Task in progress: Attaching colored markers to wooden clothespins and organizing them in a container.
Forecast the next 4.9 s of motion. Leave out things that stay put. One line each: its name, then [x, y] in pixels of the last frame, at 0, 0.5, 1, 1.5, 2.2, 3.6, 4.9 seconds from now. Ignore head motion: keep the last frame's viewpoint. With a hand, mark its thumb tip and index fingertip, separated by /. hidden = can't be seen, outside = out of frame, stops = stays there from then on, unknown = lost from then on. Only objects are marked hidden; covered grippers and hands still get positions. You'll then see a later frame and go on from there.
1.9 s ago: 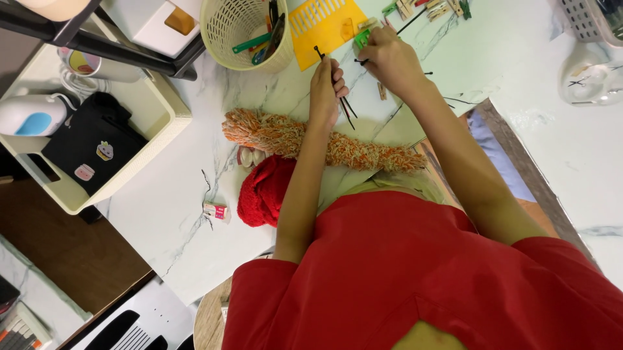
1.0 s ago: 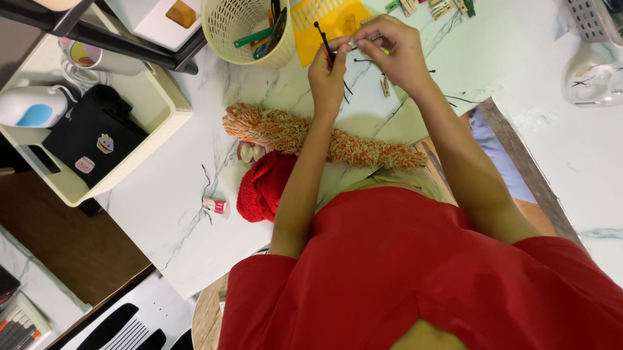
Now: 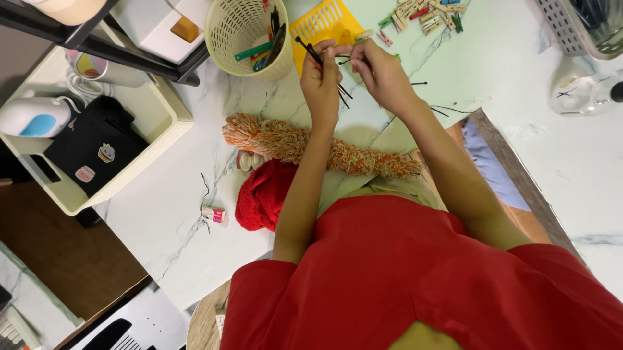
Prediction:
bunch of black cable ties: [323, 68] [348, 73] [341, 77] [355, 86] [376, 91] [411, 82] [341, 108]
black cable tie: [414, 84] [414, 84] [414, 84] [414, 84] [432, 77] hidden hidden
left hand: [330, 51]/[333, 44] [354, 57]/[363, 50] [327, 54]/[339, 65] [353, 58]/[355, 77] [383, 68]/[391, 73] [423, 82]/[423, 75] [341, 87]/[349, 91]
right hand: [352, 62]/[357, 56] [360, 59]/[365, 56] [366, 104]/[373, 98] [427, 103]/[432, 96] [415, 93]/[419, 90] [441, 86]/[451, 75] [336, 90]/[322, 74]

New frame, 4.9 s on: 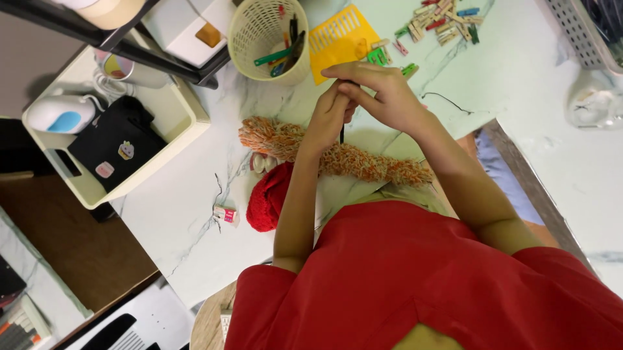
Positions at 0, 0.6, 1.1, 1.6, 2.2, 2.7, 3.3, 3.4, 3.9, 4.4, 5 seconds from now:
bunch of black cable ties: [346, 107] hidden hidden hidden hidden hidden hidden hidden [266, 38] [240, 41] [203, 48]
left hand: [347, 88]/[355, 93] [214, 41]/[216, 5] [211, 26]/[210, 13] [218, 21]/[221, 24] [221, 47]/[225, 36] [230, 37]/[226, 27] [245, 48]/[250, 47] [249, 47]/[250, 46] [251, 52]/[253, 43] [245, 45]/[236, 33] [207, 48]/[198, 50]
right hand: [341, 88]/[328, 73] [213, 42]/[206, 36] [198, 19]/[196, 20] [220, 16]/[216, 18] [243, 58]/[234, 54] [275, 72]/[267, 67] [287, 76]/[281, 73] [288, 77]/[281, 74] [288, 81]/[283, 76] [281, 72]/[273, 67] [244, 73]/[255, 69]

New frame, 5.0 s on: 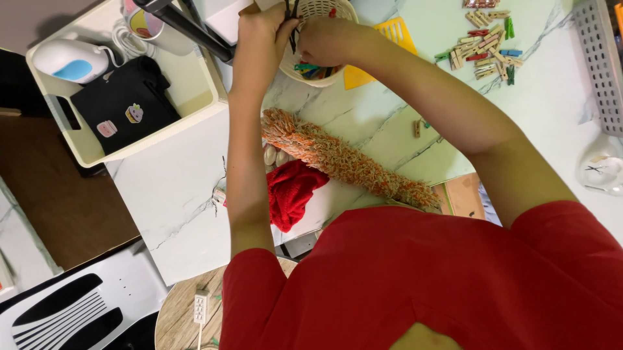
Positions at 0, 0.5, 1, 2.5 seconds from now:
bunch of black cable ties: [291, 19] [295, 16] [305, 7] outside
left hand: [295, 20]/[286, 19] [294, 28]/[291, 18] [298, 23]/[298, 18] [323, 9]/outside
right hand: [305, 57]/[314, 58] [319, 41]/[320, 45] [316, 30]/[326, 23] [334, 6]/outside

